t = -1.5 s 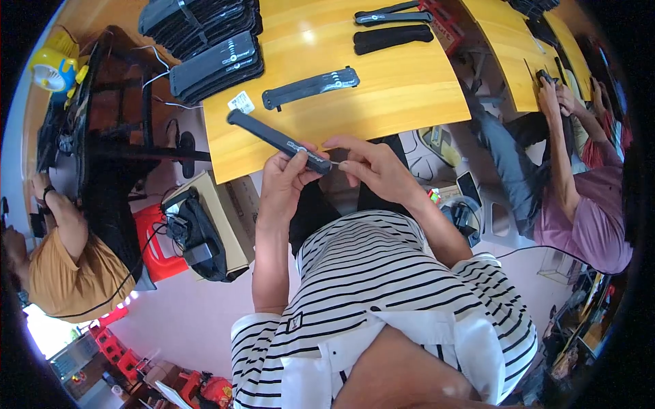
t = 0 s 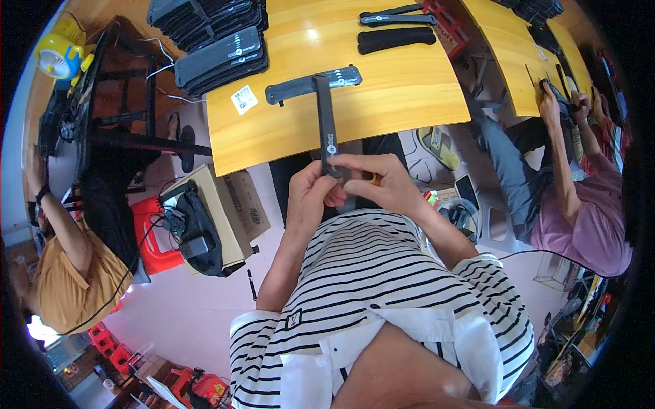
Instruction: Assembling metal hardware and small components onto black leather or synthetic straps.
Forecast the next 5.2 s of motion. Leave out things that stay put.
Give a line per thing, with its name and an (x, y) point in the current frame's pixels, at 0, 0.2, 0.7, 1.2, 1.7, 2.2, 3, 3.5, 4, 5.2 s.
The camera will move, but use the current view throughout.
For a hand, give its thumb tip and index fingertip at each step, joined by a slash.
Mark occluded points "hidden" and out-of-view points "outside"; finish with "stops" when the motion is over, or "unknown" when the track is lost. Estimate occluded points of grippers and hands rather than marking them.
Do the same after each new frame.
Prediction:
stack of black logo straps: (326, 125) (346, 127) (366, 129) (356, 142) (390, 172) (244, 154) (229, 141) stops
black strap with white logo: hidden hidden hidden hidden (423, 123) (465, 53) (426, 139) (367, 148) (368, 142) (315, 96)
yellow-handled screwdriver: (366, 176) (374, 176) (390, 175) (392, 159) (444, 113) (510, 92) (461, 130) (397, 129) (408, 123) (375, 80)
left hand: (333, 173)/(341, 176) (344, 179)/(354, 183) (366, 183)/(368, 191) (368, 166)/(378, 160) (381, 204)/(389, 202) (256, 179)/(261, 173) (238, 150)/(225, 153) (366, 151)/(372, 158) (338, 161)/(338, 162) (273, 104)/(271, 106)
right hand: (346, 185)/(335, 161) (353, 186)/(345, 164) (372, 173)/(370, 168) (373, 155)/(369, 156) (444, 81)/(440, 79) (520, 63)/(513, 60) (458, 94)/(449, 81) (376, 127)/(370, 115) (388, 129)/(390, 132) (362, 84)/(366, 87)

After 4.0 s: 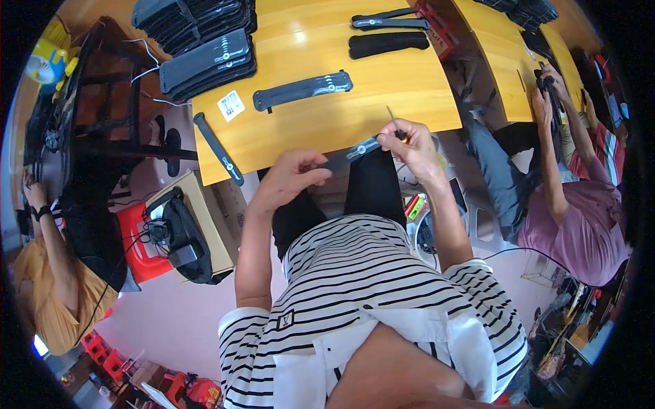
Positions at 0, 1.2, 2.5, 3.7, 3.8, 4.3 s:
black strap with white logo: (358, 151) (303, 101) stops
yellow-handled screwdriver: (399, 132) (365, 85) (367, 86) (364, 84) (365, 84) (359, 80)
left hand: (327, 171)/(328, 172) (260, 109)/(257, 112) (261, 107)/(257, 111) (261, 107)/(255, 112) (261, 107)/(255, 112) (258, 107)/(248, 112)
right hand: (379, 138)/(381, 141) (352, 89)/(355, 92) stops

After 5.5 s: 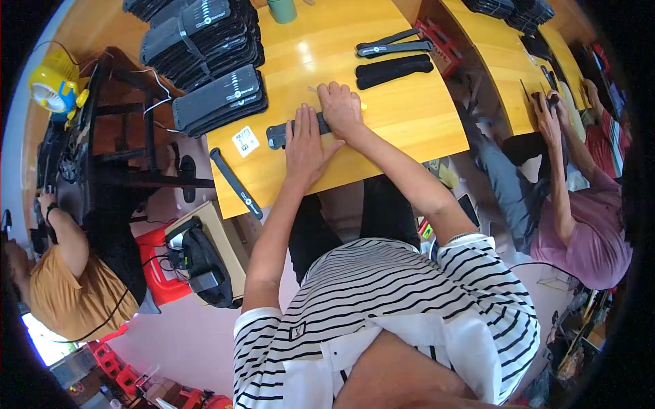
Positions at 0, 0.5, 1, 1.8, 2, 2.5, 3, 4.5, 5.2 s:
stack of black logo straps: (235, 183) (235, 183) (235, 183) (229, 217) (237, 211) (264, 173) (238, 176) (232, 199) (293, 249)
yellow-handled screwdriver: (313, 90) (315, 90) (386, 108) (398, 81) (399, 92) (332, 191) (336, 181) hidden (326, 196)
left hand: (341, 140)/(311, 108) (311, 142)/(279, 116) (275, 152)/(247, 139) (237, 213)/(229, 208) (249, 209)/(241, 198) (287, 173)/(282, 165) (275, 175)/(276, 167) (295, 183)/(284, 168) (314, 192)/(307, 181)
right hand: (326, 98)/(327, 95) (330, 98)/(329, 93) (390, 119)/(392, 114) (402, 86)/(404, 66) (400, 96)/(400, 76) (318, 197)/(320, 182) (333, 188)/(320, 175) (324, 194)/(308, 172) (328, 198)/(317, 174)

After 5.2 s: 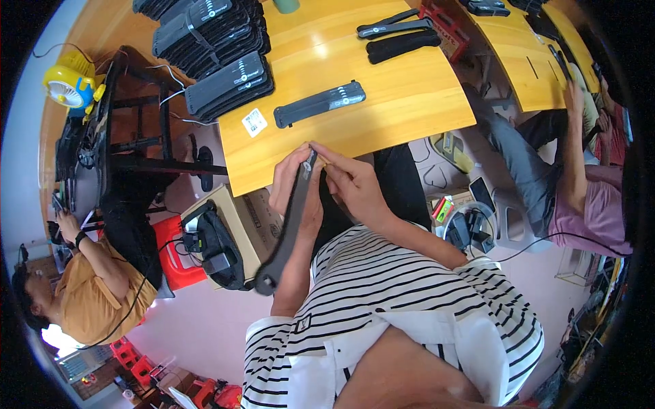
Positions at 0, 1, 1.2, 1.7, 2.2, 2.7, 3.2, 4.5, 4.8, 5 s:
stack of black logo straps: (293, 218) (256, 155) (276, 148) (302, 158) (321, 156) (368, 154) (362, 246) (226, 185) (245, 160) (248, 141)
black strap with white logo: hidden hidden hidden hidden hidden hidden (390, 207) (457, 157) (453, 164) (440, 168)
yellow-handled screwdriver: (326, 167) (339, 169) (339, 176) (349, 174) (354, 181) (388, 186) (403, 212) (490, 167) (490, 168) (475, 175)
left hand: (315, 162)/(306, 150) (308, 164)/(308, 153) (307, 164)/(316, 160) (334, 169)/(337, 177) (342, 183)/(345, 190) (355, 190)/(354, 204) (373, 215)/(370, 233) (247, 214)/(261, 221) (268, 181)/(297, 184) (277, 191)/(309, 202)
right hand: (329, 168)/(317, 145) (343, 170)/(330, 150) (346, 177)/(328, 157) (362, 174)/(340, 160) (363, 183)/(341, 170) (365, 200)/(372, 183) (388, 198)/(401, 208) (504, 136)/(507, 153) (485, 151)/(490, 165) (474, 163)/(481, 171)

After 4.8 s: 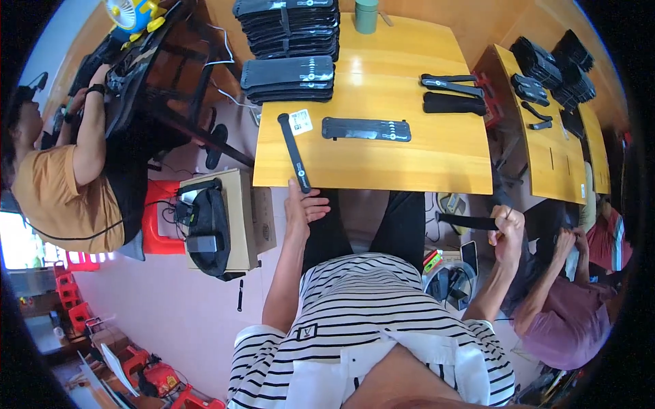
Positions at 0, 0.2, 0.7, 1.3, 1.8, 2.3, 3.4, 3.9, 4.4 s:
stack of black logo straps: (294, 153) (305, 133) stops
black strap with white logo: (469, 222) (458, 222) (367, 207) (369, 196) (366, 149) (365, 141) stops
yellow-handled screwdriver: (498, 233) (485, 236) (439, 243) (439, 213) (426, 150) (418, 144) (417, 140) (414, 141) (411, 139)
left hand: (291, 181)/(315, 194) (299, 194)/(322, 215) (382, 207)/(389, 217) (335, 182)/(341, 182) (324, 143)/(324, 143) (326, 135)/(325, 135) stops
right hand: (499, 218)/(499, 231) (488, 226)/(491, 234) (417, 247)/(421, 241) (419, 206)/(416, 211) (413, 153)/(412, 160) (407, 145)/(407, 150) (409, 141)/(411, 144) stops

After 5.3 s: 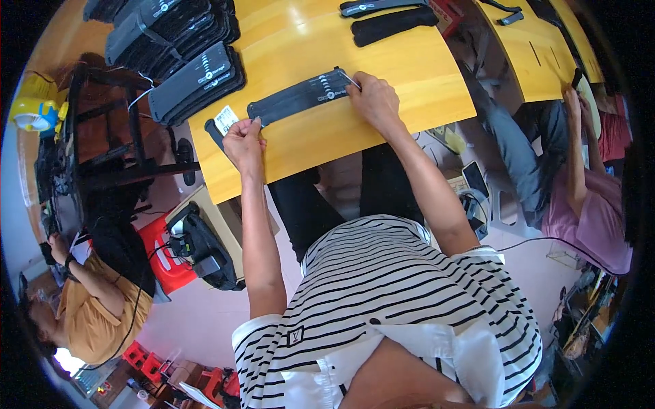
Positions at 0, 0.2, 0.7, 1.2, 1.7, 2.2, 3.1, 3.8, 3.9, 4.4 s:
yellow-handled screwdriver: (353, 82) (355, 82) (353, 82) (354, 82) (358, 81) (345, 55) (373, 64) (409, 74) stops
left hand: (256, 119)/(253, 123) (259, 118)/(257, 122) (260, 118)/(256, 124) (260, 118)/(253, 124) (258, 117)/(251, 122) (276, 105)/(260, 93) (254, 134)/(222, 123) (227, 156)/(204, 154) stops
right hand: (350, 86)/(357, 88) (352, 86)/(359, 87) (351, 87)/(359, 88) (351, 87)/(360, 88) (353, 87)/(362, 87) (341, 63)/(348, 61) (378, 73)/(381, 65) (416, 81)/(421, 81) stops

